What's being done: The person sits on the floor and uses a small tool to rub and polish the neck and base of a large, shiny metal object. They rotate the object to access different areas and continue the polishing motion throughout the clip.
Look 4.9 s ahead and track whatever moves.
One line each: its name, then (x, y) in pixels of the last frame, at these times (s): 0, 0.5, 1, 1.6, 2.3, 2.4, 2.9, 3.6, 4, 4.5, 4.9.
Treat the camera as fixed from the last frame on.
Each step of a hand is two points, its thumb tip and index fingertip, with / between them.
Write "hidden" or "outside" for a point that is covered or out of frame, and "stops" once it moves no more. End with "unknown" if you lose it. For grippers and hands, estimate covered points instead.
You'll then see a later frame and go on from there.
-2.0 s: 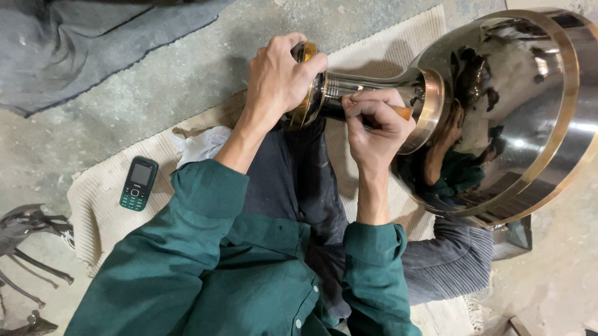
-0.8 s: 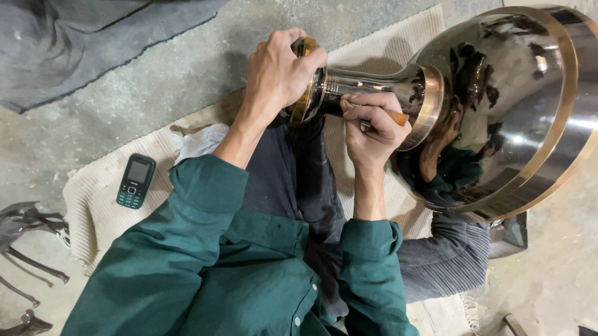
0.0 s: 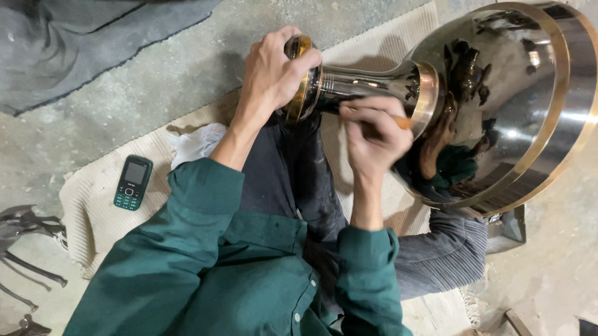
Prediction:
large shiny metal vase with brass bands: (469, 105) (466, 115) (447, 134) (452, 121) stops
small orange-handled tool: (385, 118) (494, 225) (595, 183) (373, 98) (380, 99) (379, 100) (377, 104) (376, 105) (374, 106) stops
left hand: (318, 52)/(297, 21) (319, 81)/(304, 31) (311, 83)/(292, 42) (310, 74)/(290, 35) (315, 74)/(293, 33) (313, 74)/(292, 35) (313, 74)/(293, 38) (316, 66)/(295, 36) (316, 67)/(299, 42) (314, 65)/(296, 39) (314, 64)/(293, 38)
right hand: (345, 105)/(351, 109) (500, 208)/(472, 224) (548, 154)/(596, 138) (343, 94)/(370, 67) (339, 91)/(346, 89) (341, 93)/(346, 91) (341, 97)/(346, 98) (339, 95)/(344, 97) (338, 96)/(343, 99) stops

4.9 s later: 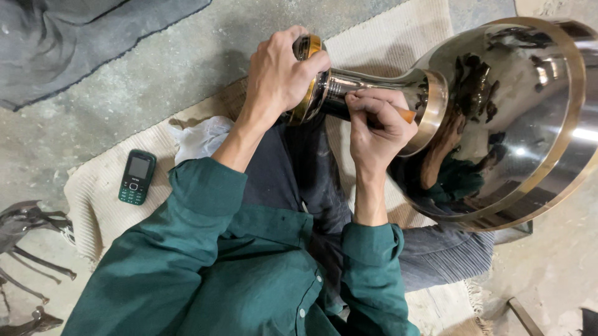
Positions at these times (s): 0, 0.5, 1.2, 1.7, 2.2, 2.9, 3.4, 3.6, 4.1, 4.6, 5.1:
large shiny metal vase with brass bands: (477, 119) (479, 115) (476, 116) (482, 114) (490, 123) (476, 126) (486, 123) (485, 123) (476, 121) (477, 119) (468, 117)
small orange-handled tool: (387, 109) (389, 106) (383, 109) (385, 111) (356, 189) (369, 216) (414, 253) (415, 256) (409, 253) (403, 251) (384, 267)
left hand: (324, 63)/(300, 33) (325, 57)/(301, 31) (324, 54)/(308, 50) (325, 48)/(308, 54) (329, 62)/(320, 55) (343, 169)/(332, 158) (398, 229)/(384, 201) (395, 229)/(382, 197) (387, 224)/(375, 195) (390, 223)/(379, 194) (385, 231)/(374, 198)
right hand: (348, 97)/(353, 103) (349, 93)/(354, 100) (345, 101)/(349, 109) (352, 104)/(353, 109) (328, 190)/(338, 172) (336, 220)/(352, 196) (391, 245)/(402, 231) (393, 247)/(405, 233) (387, 245)/(398, 229) (385, 242)/(395, 226) (374, 249)/(368, 243)

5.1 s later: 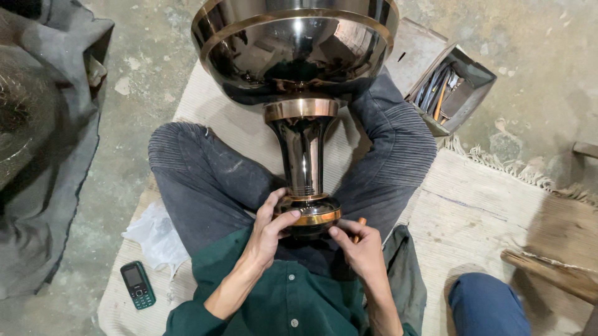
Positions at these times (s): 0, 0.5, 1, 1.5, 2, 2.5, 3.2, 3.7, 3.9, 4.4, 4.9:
large shiny metal vase with brass bands: (297, 73) (301, 78) (302, 80) (322, 89) (317, 118) (369, 130) (373, 114) (366, 114) (362, 114) (359, 114) (357, 115)
small orange-handled tool: (356, 237) (350, 258) (340, 273) (362, 280) (474, 219) (519, 217) (442, 154) (438, 153) (438, 153) (438, 154) (443, 155)
left hand: (295, 213)/(289, 189) (302, 223)/(293, 194) (318, 233)/(305, 197) (269, 80)/(234, 26) (260, 119)/(230, 128) (339, 143)/(323, 140) (329, 153)/(310, 136) (321, 159)/(302, 139) (318, 161)/(298, 140) (319, 164)/(298, 142) (313, 170)/(293, 146)
right hand: (331, 228)/(330, 225) (333, 242)/(328, 245) (345, 238)/(333, 246) (370, 244)/(359, 252) (462, 203)/(447, 210) (506, 194)/(492, 198) (424, 142)/(452, 129) (417, 141)/(440, 130) (417, 142)/(438, 133) (416, 143)/(431, 140) (421, 143)/(435, 144)

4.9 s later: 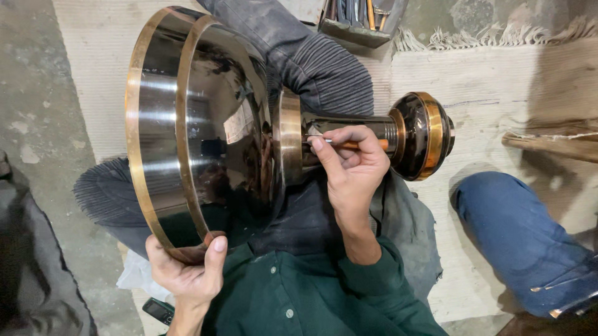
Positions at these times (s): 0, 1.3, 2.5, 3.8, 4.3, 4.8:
small orange-handled tool: (349, 144) (349, 140) (349, 136) (349, 130) stops
left hand: (216, 237)/(182, 227) (223, 246)/(196, 232) (224, 244)/(199, 228) (224, 246)/(203, 234) (217, 239)/(199, 227) (225, 240)/(206, 232)
right hand: (318, 141)/(334, 136) (322, 136)/(344, 152) (320, 136)/(342, 153) (319, 128)/(350, 151) stops

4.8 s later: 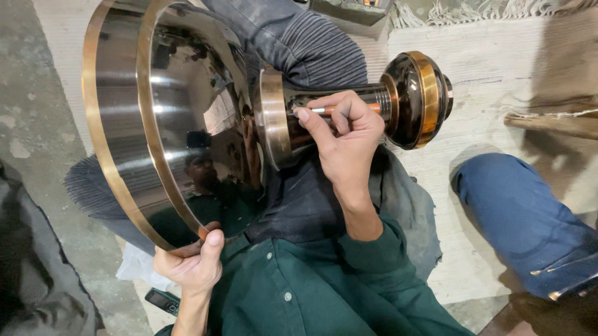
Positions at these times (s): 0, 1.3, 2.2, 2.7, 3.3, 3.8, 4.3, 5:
small orange-handled tool: (335, 109) (332, 109) (329, 109) (328, 108) (328, 108) (326, 108) stops
left hand: (214, 229)/(195, 222) (202, 224)/(186, 213) (198, 222)/(175, 206) (220, 227)/(189, 212) (199, 212)/(180, 201) (210, 225)/(192, 218) (198, 219)/(175, 204) (203, 217)/(192, 211)

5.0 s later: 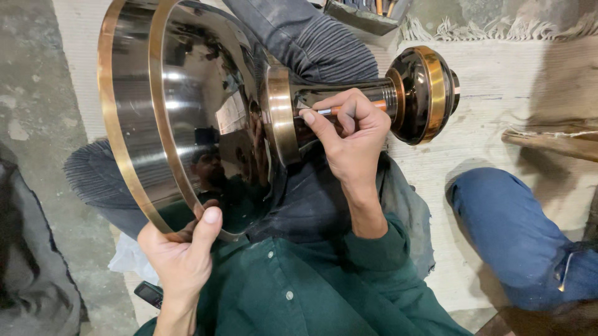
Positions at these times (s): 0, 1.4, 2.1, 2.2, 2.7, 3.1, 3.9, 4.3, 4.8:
left hand: (213, 211)/(202, 204) (234, 222)/(221, 218) (217, 216)/(209, 206) (218, 227)/(205, 210) (220, 221)/(211, 213) (211, 219)/(202, 206) (204, 208)/(202, 205) (231, 224)/(210, 207) (229, 220)/(222, 220)

